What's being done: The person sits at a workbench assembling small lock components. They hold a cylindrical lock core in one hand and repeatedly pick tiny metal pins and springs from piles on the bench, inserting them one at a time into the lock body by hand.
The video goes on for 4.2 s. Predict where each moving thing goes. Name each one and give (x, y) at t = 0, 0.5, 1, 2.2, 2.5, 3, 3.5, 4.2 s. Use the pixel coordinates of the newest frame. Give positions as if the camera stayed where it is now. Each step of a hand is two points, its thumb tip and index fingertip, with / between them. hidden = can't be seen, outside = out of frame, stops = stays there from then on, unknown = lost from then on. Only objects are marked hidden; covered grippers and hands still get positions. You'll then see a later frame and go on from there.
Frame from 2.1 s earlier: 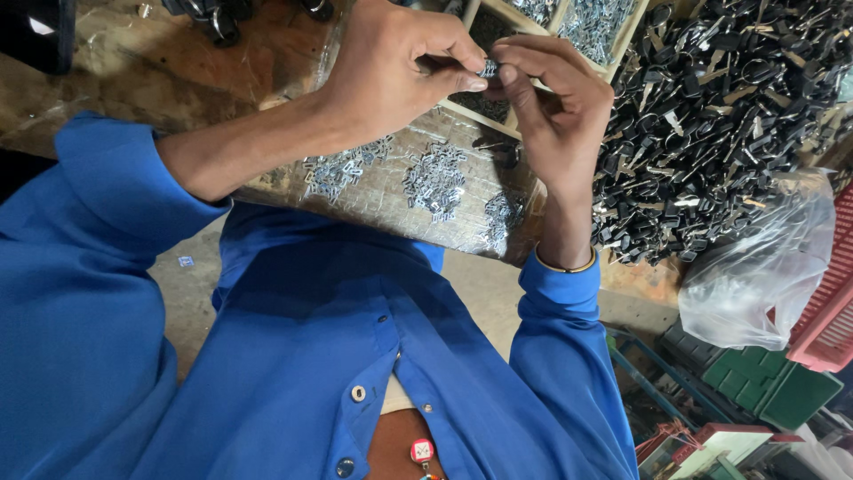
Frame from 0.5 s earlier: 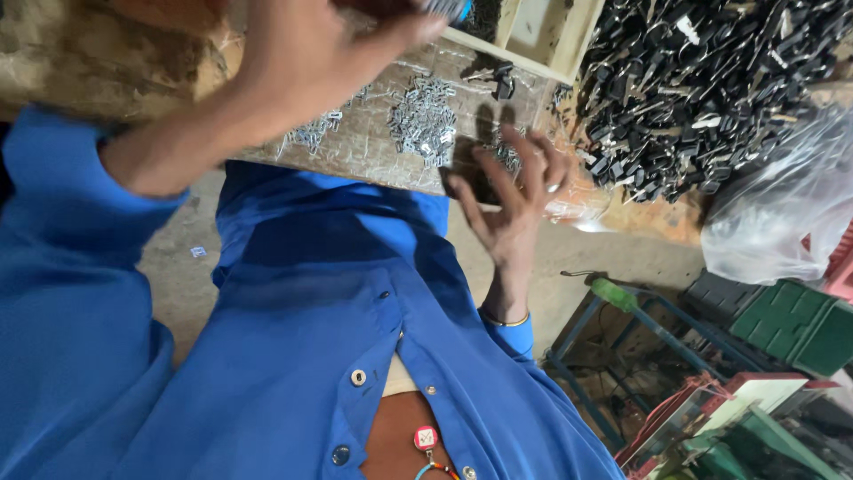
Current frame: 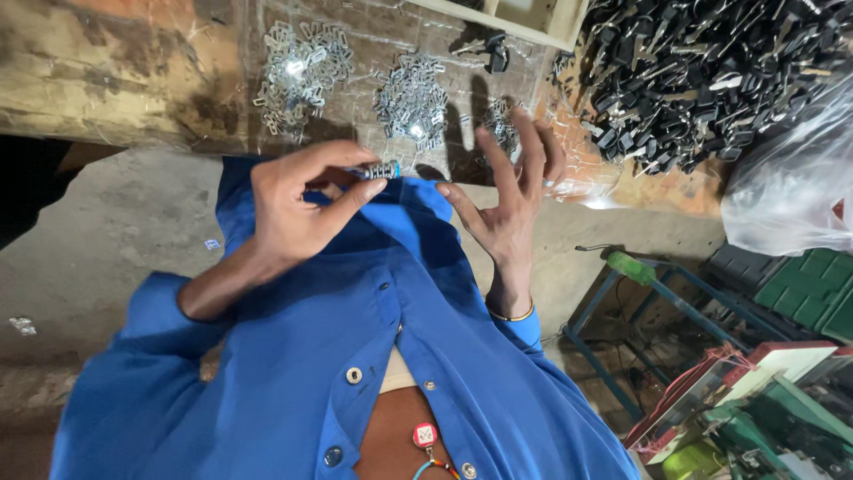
metal lock core with blue end: (380, 171) (376, 168) (383, 159) (372, 151) (377, 153) (378, 154) (367, 149) (373, 147)
left hand: (375, 182)/(367, 158) (370, 183)/(361, 164) (379, 176)/(371, 157) (366, 167)/(357, 150) (370, 169)/(359, 153) (372, 170)/(361, 150) (360, 166)/(350, 150) (364, 163)/(354, 145)
right hand: (435, 185)/(478, 135) (427, 199)/(433, 190) (409, 167)/(416, 142) (402, 176)/(419, 151) (417, 173)/(416, 163) (394, 159)/(411, 150) (395, 175)/(400, 158) (380, 159)/(389, 142)

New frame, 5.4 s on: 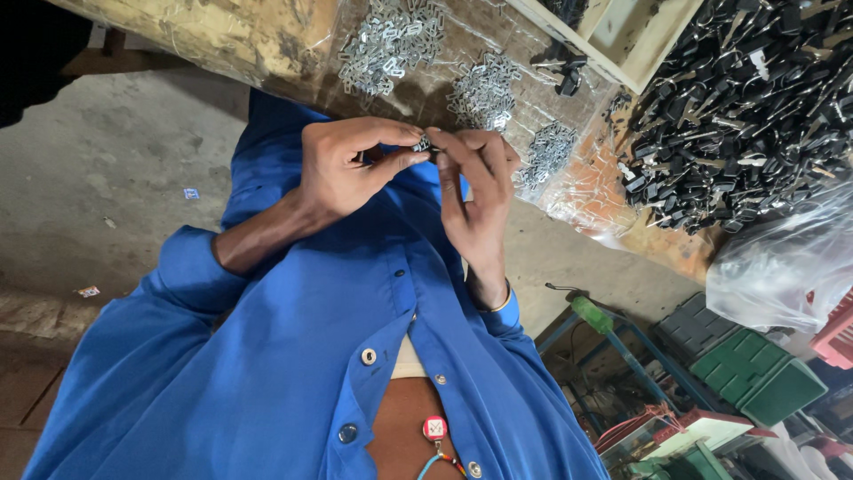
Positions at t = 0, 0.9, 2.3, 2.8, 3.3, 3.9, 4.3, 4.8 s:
metal lock core with blue end: (422, 144) (410, 131) (369, 109) (414, 139) (437, 144) (418, 143) (424, 142) (435, 158)
left hand: (416, 155)/(413, 134) (402, 146)/(393, 126) (365, 124)/(352, 107) (407, 154)/(400, 132) (417, 156)/(420, 137) (413, 159)/(405, 138) (416, 158)/(410, 138) (416, 168)/(421, 159)
right hand: (444, 160)/(441, 135) (421, 165)/(445, 137) (391, 144)/(401, 105) (433, 156)/(439, 149) (440, 160)/(464, 136) (440, 168)/(449, 152) (438, 164)/(447, 157) (425, 176)/(450, 150)

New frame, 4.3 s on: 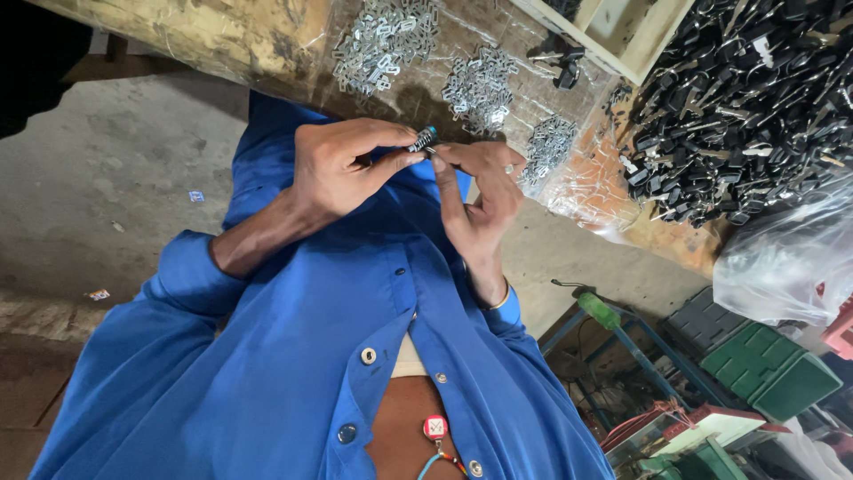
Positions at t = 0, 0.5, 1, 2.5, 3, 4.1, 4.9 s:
metal lock core with blue end: (422, 139) (434, 154) (441, 167) (447, 160) (436, 149) hidden hidden
bunch of black-headed keys: (562, 65) (562, 65) (578, 72) (608, 109) (497, 152) hidden hidden
left hand: (415, 155)/(408, 135) (415, 166)/(419, 156) (436, 181)/(443, 156) (445, 173)/(449, 146) (431, 154)/(439, 132) (458, 7)/outside outside
right hand: (437, 160)/(445, 154) (424, 173)/(449, 146) (561, 69)/(588, 67) (595, 117)/(628, 115) (484, 161)/(520, 132) (644, 125)/(680, 105) (638, 125)/(663, 101)

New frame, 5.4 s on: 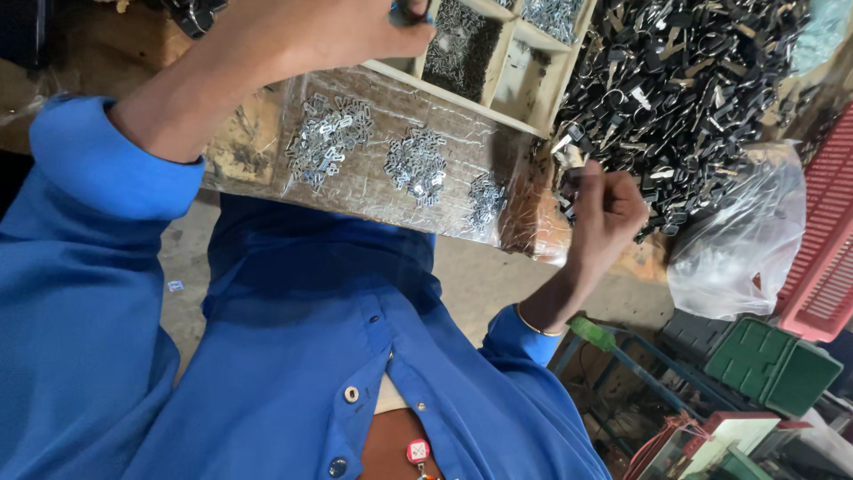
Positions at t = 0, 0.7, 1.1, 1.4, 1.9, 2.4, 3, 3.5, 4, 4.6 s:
metal lock core with blue end: (404, 13) (460, 39) (468, 35) (465, 26) (459, 34) (459, 38) (453, 41) (448, 43) (459, 43) (464, 34)
bunch of black-headed keys: (570, 180) (500, 141) stops
left hand: (424, 35)/(405, 19) (455, 53)/(460, 30) (458, 42)/(468, 18) (453, 47)/(463, 14) (447, 47)/(452, 13) (448, 52)/(452, 18) (447, 55)/(454, 26) (450, 55)/(450, 33) (446, 55)/(452, 27) (444, 44)/(446, 23)
right hand: (590, 166)/(585, 183) (508, 113)/(514, 99) (473, 73)/(481, 64) (481, 49)/(488, 43) (482, 32)/(488, 26) (479, 33)/(489, 26) (471, 36)/(479, 34) (473, 49)/(476, 42) (473, 41)/(471, 32) (476, 36)/(482, 12)

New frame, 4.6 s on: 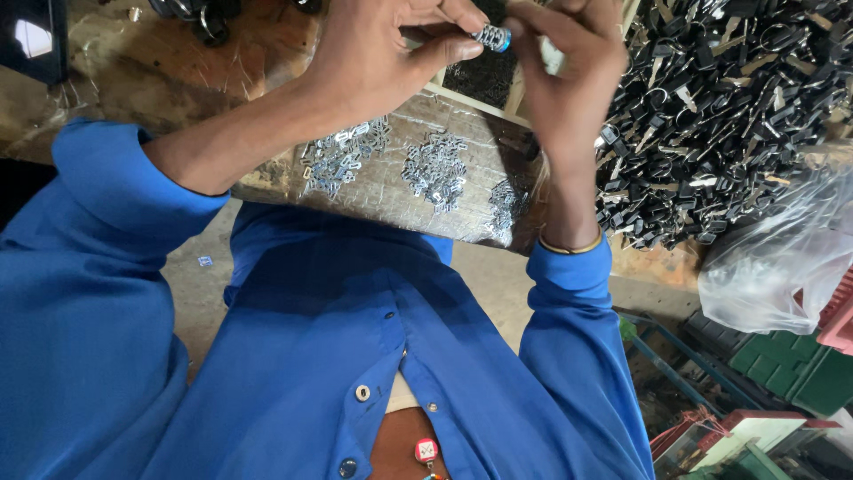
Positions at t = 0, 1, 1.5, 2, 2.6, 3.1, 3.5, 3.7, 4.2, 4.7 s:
metal lock core with blue end: (490, 37) (489, 34) (491, 38) (482, 40) (479, 40) (483, 42) (489, 45) (481, 44) (484, 60) (487, 78)
right hand: (505, 37)/(512, 12) (509, 33)/(514, 21) (510, 35)/(517, 23) (496, 40)/(504, 33) (491, 43)/(496, 28) (496, 49)/(499, 28) (510, 46)/(509, 34) (496, 51)/(497, 34) (543, 109)/(555, 96) (516, 175)/(527, 159)

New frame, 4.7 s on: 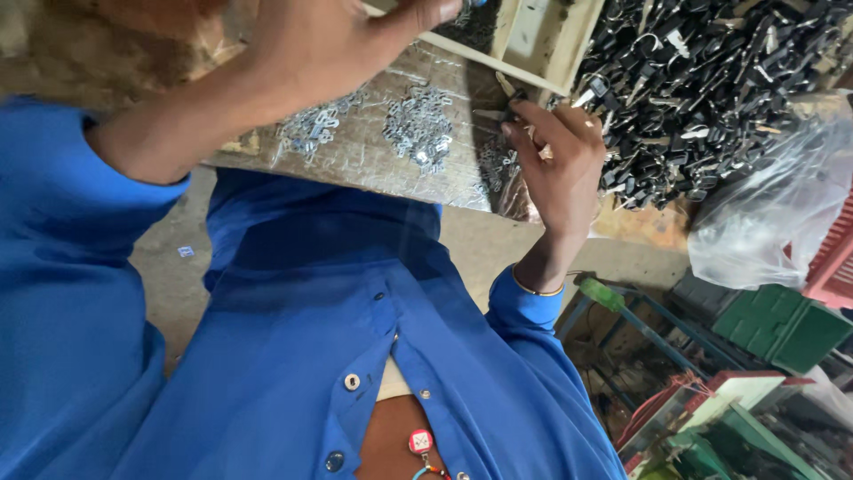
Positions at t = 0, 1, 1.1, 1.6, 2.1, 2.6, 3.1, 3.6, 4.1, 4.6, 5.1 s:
metal lock core with blue end: (473, 3) (320, 176) (323, 179) (352, 177) (358, 172) (359, 174) (352, 171) (379, 179) (403, 196) (399, 188) (384, 176)
left hand: (432, 21)/(415, 13) (313, 188)/(299, 167) (315, 191)/(306, 168) (345, 189)/(338, 169) (352, 188)/(344, 170) (353, 190)/(345, 176) (347, 189)/(335, 173) (375, 194)/(367, 176) (393, 214)/(388, 202) (391, 202)/(385, 186) (377, 191)/(369, 178)
right hand: (507, 128)/(519, 108) (358, 198)/(380, 140) (361, 199)/(378, 144) (388, 190)/(392, 184) (376, 184)/(380, 174) (375, 185)/(382, 177) (374, 198)/(375, 188) (397, 191)/(401, 186) (411, 209)/(419, 199) (445, 189)/(469, 161) (440, 202)/(449, 194)

